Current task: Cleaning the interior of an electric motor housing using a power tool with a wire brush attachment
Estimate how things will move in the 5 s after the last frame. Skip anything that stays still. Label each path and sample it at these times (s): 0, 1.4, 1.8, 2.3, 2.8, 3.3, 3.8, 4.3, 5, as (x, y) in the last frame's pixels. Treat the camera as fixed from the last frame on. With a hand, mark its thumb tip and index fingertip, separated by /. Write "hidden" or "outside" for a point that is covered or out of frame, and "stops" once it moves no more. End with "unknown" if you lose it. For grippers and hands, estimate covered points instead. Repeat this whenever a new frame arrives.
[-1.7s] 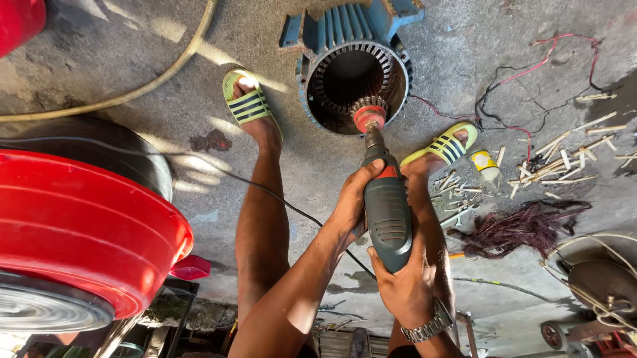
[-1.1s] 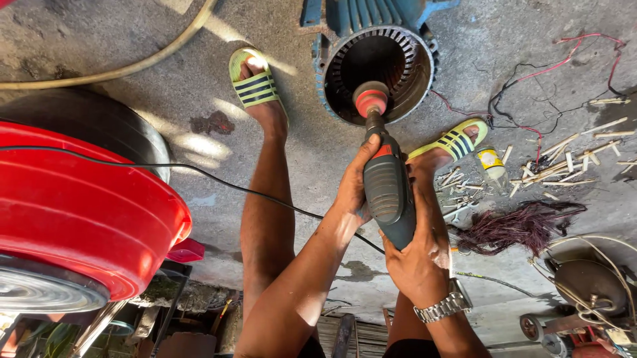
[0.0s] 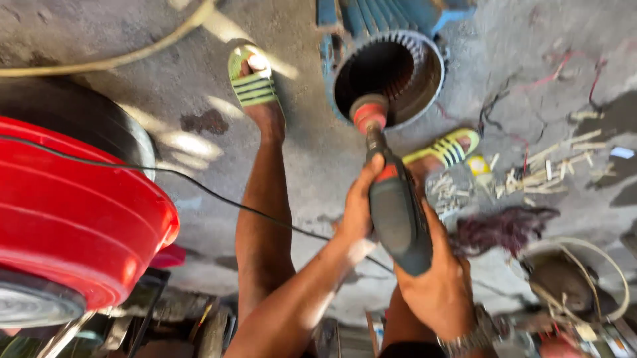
left hand: (375, 161)/(396, 174) (373, 150)/(379, 165) (379, 145)/(385, 163) (376, 148)/(382, 156) (374, 152)/(401, 154) (384, 159)/(401, 158) (386, 156)/(409, 164) (391, 158)/(410, 171) (395, 153)/(418, 165)
right hand: (397, 257)/(427, 203) (377, 245)/(398, 182) (384, 241)/(406, 178) (383, 246)/(403, 178) (379, 251)/(416, 187) (383, 242)/(419, 189) (387, 242)/(426, 190) (397, 242)/(428, 191) (402, 246)/(436, 188)

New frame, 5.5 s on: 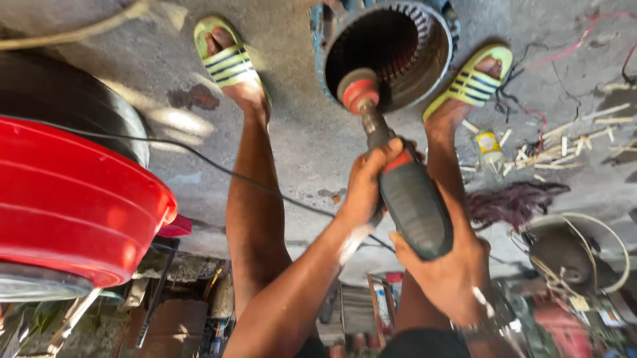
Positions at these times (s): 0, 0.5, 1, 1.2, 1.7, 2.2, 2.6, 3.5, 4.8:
left hand: (395, 147)/(415, 156) (392, 148)/(410, 151) (388, 145)/(407, 155) (385, 145)/(405, 150) (388, 148)/(409, 152) (394, 156)/(414, 168) (396, 153)/(412, 164) (381, 148)/(399, 157) (371, 146)/(393, 149)
right hand: (399, 246)/(437, 188) (395, 246)/(433, 190) (390, 240)/(429, 187) (392, 241)/(427, 188) (392, 244)/(432, 188) (401, 258)/(436, 196) (397, 247)/(433, 194) (381, 238)/(419, 187) (369, 231)/(409, 186)

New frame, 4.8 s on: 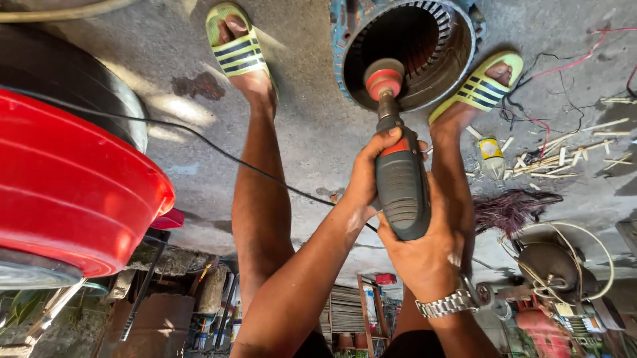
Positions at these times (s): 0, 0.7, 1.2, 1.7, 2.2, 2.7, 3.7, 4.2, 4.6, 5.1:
left hand: (391, 132)/(412, 138) (391, 123)/(412, 134) (382, 119)/(401, 131) (406, 128)/(422, 137) (394, 122)/(412, 138) (391, 119)/(412, 138) (375, 115)/(394, 128) (372, 112)/(392, 123) (365, 110)/(384, 121) (362, 107)/(388, 113)
right hand: (384, 220)/(430, 175) (379, 218)/(427, 169) (373, 217)/(421, 165) (396, 225)/(447, 171) (386, 227)/(434, 171) (385, 225)/(435, 169) (381, 223)/(422, 162) (377, 221)/(420, 156) (374, 219)/(416, 155) (376, 217)/(414, 151)

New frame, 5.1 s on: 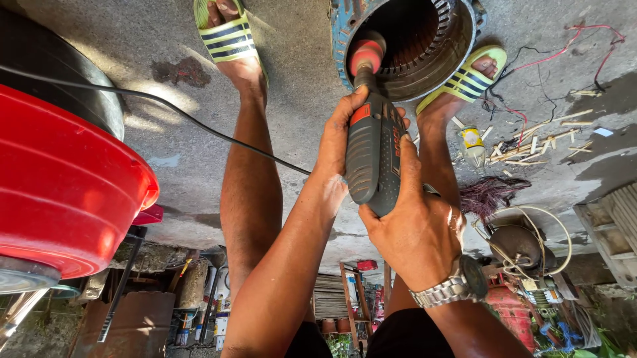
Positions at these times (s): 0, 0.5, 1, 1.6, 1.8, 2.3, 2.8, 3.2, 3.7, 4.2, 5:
left hand: (358, 92)/(383, 99) (365, 89)/(383, 101) (373, 97)/(393, 112) (373, 98)/(389, 106) (375, 100)/(392, 111) (392, 101)/(409, 116) (404, 107)/(413, 125) (421, 108)/(426, 128) (438, 108)/(437, 121) (432, 107)/(428, 126) (445, 106)/(445, 118)
right hand: (373, 204)/(411, 137) (373, 204)/(415, 136) (381, 209)/(424, 143) (379, 213)/(423, 148) (379, 211)/(424, 148) (389, 211)/(437, 150) (393, 216)/(439, 156) (394, 216)/(442, 158) (403, 218)/(454, 162) (403, 219)/(448, 158) (416, 213)/(467, 154)

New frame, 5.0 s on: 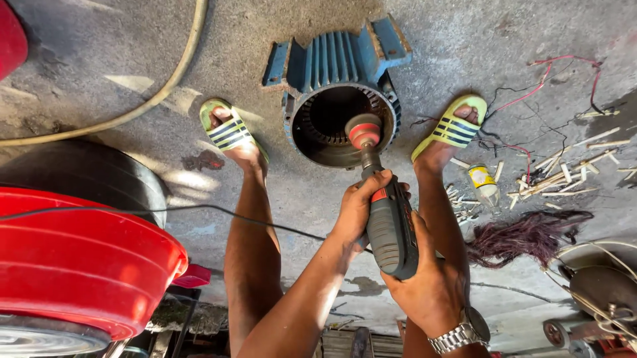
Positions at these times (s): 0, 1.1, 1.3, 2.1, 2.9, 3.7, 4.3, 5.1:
left hand: (383, 175)/(394, 182) (381, 194)/(396, 201) (384, 197)/(396, 203) (407, 204)/(415, 210) (397, 177)/(411, 186) (403, 176)/(412, 183) (411, 169)/(415, 184) (408, 178)/(402, 195)
right hand: (388, 270)/(421, 211) (391, 290)/(419, 237) (396, 290)/(425, 239) (411, 298)/(445, 245) (398, 261)/(434, 213) (412, 261)/(446, 212) (412, 256)/(436, 232) (394, 258)/(401, 259)

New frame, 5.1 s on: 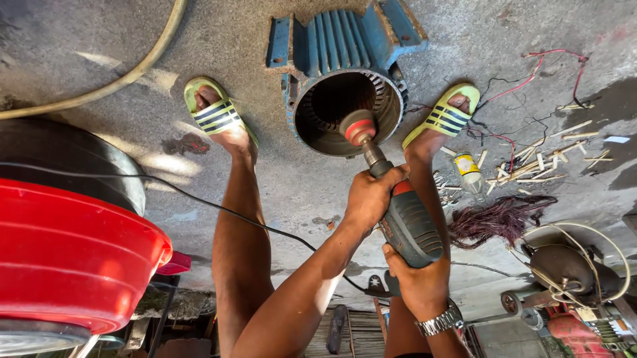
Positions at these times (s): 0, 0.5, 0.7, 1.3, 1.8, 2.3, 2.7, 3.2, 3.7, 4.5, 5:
left hand: (403, 171)/(394, 188) (416, 160)/(412, 181) (406, 166)/(400, 183) (385, 170)/(388, 182) (382, 159)/(393, 176) (397, 178)/(403, 187) (379, 172)/(392, 183) (383, 175)/(395, 182) (377, 169)/(387, 181) (374, 180)/(381, 191) (381, 177)/(385, 192)
right hand: (387, 251)/(394, 251) (396, 245)/(414, 233) (389, 246)/(408, 236) (367, 252)/(399, 236) (373, 249)/(405, 221) (379, 265)/(418, 238) (377, 263)/(413, 225) (387, 264)/(416, 229) (387, 262)/(413, 230) (375, 266)/(402, 238) (379, 262)/(406, 230)

